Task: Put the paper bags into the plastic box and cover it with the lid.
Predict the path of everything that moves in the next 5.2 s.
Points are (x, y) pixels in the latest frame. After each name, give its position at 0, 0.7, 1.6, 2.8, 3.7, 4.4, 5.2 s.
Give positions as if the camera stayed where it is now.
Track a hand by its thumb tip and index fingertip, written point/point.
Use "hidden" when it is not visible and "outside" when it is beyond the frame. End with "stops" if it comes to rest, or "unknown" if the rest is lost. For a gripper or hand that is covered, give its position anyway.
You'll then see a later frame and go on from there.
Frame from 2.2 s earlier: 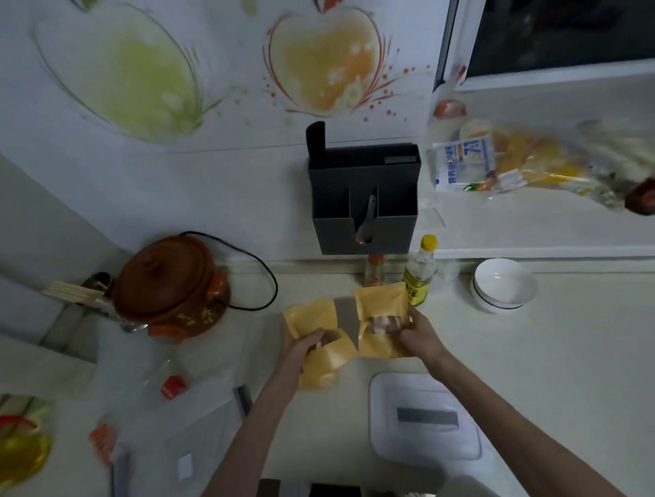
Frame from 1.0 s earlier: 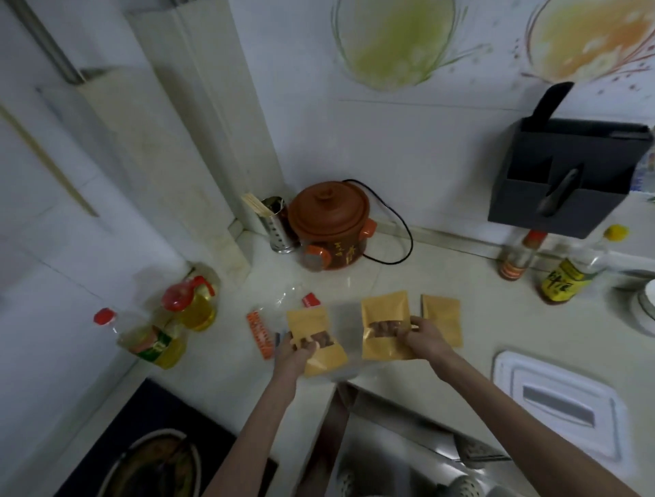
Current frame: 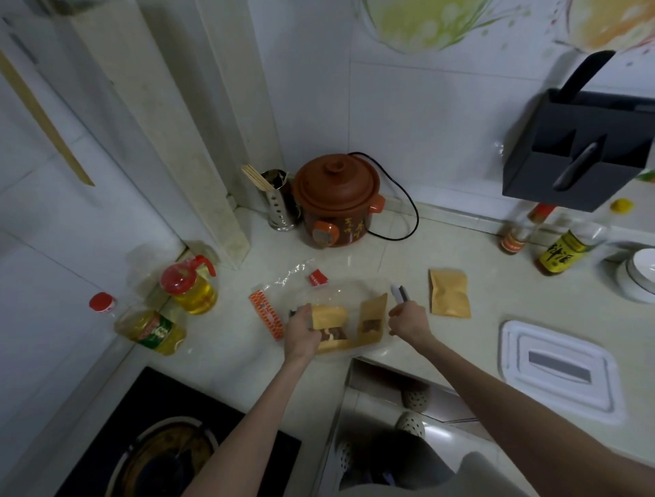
kraft paper bag with window: (329, 328) (354, 322) stops
plain kraft paper bag: (449, 293) (449, 293) (445, 294) (394, 314) (393, 323) stops
clear plastic box with gray latches: (345, 319) (368, 313) (372, 314) (379, 311) (381, 315) (381, 326) (381, 326)
left hand: (320, 329)/(311, 308) (342, 327)/(333, 304) (334, 320)/(331, 295) (339, 321)/(333, 290) (354, 329)/(353, 305) (491, 337)/(504, 325) (524, 370)/(519, 360)
right hand: (396, 322)/(393, 316) (435, 314)/(421, 308) (455, 297)/(470, 289) (410, 306)/(411, 308) (454, 340)/(441, 332) (589, 376)/(574, 366) (636, 394)/(618, 391)

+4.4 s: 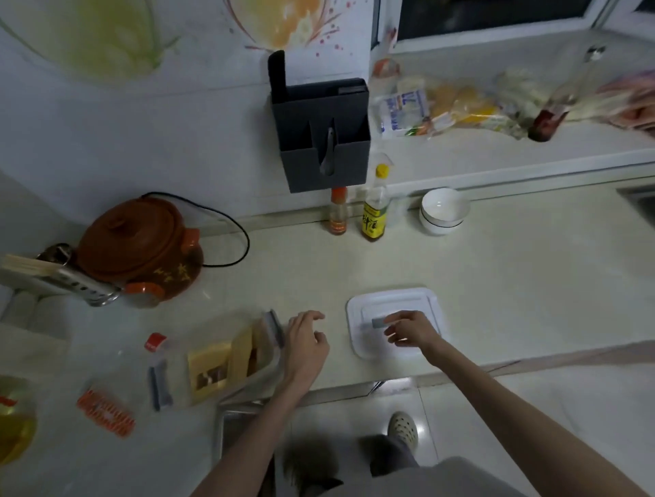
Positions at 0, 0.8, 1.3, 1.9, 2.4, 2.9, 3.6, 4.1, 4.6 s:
clear plastic box with gray latches: (216, 361) (216, 361) (216, 361) (216, 361) (216, 361) (216, 361) (229, 395) stops
white lid with gray handle: (394, 322) (394, 322) (398, 321) (285, 299) (216, 354) (225, 351) stops
left hand: (314, 335)/(322, 318) (366, 342)/(362, 333) (360, 347)/(358, 338) (233, 334)/(223, 319) (159, 406)/(156, 395) (167, 396)/(161, 389) (168, 392)/(138, 385) (172, 393)/(167, 389) (170, 395)/(169, 392)
right hand: (397, 330)/(384, 327) (447, 319)/(439, 321) (450, 316)/(448, 321) (335, 294)/(336, 286) (260, 339)/(263, 335) (266, 341)/(273, 333) (267, 338)/(277, 326) (264, 340)/(273, 333) (266, 340)/(275, 335)

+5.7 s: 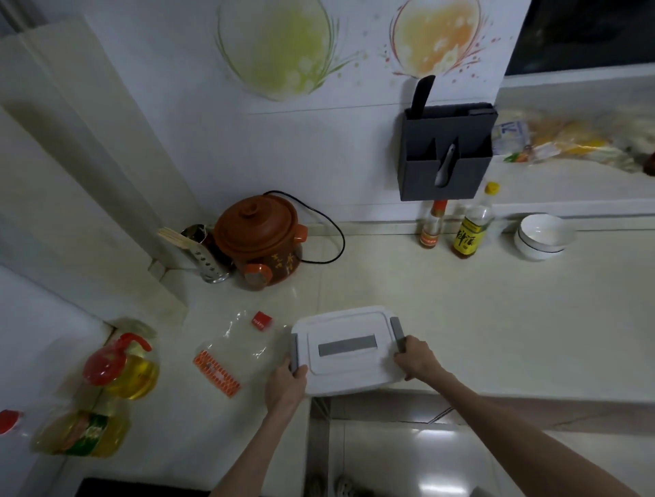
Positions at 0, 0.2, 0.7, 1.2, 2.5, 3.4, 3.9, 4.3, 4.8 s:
clear plastic box with gray latches: (349, 374) (398, 383) outside outside hidden outside outside outside outside
white lid with gray handle: (347, 347) (386, 348) outside outside outside outside outside outside outside
left hand: (304, 367)/(298, 357) (340, 364)/(332, 350) (566, 407)/(562, 379) outside outside outside outside outside outside
right hand: (399, 355)/(401, 351) (443, 366)/(446, 363) outside outside unknown

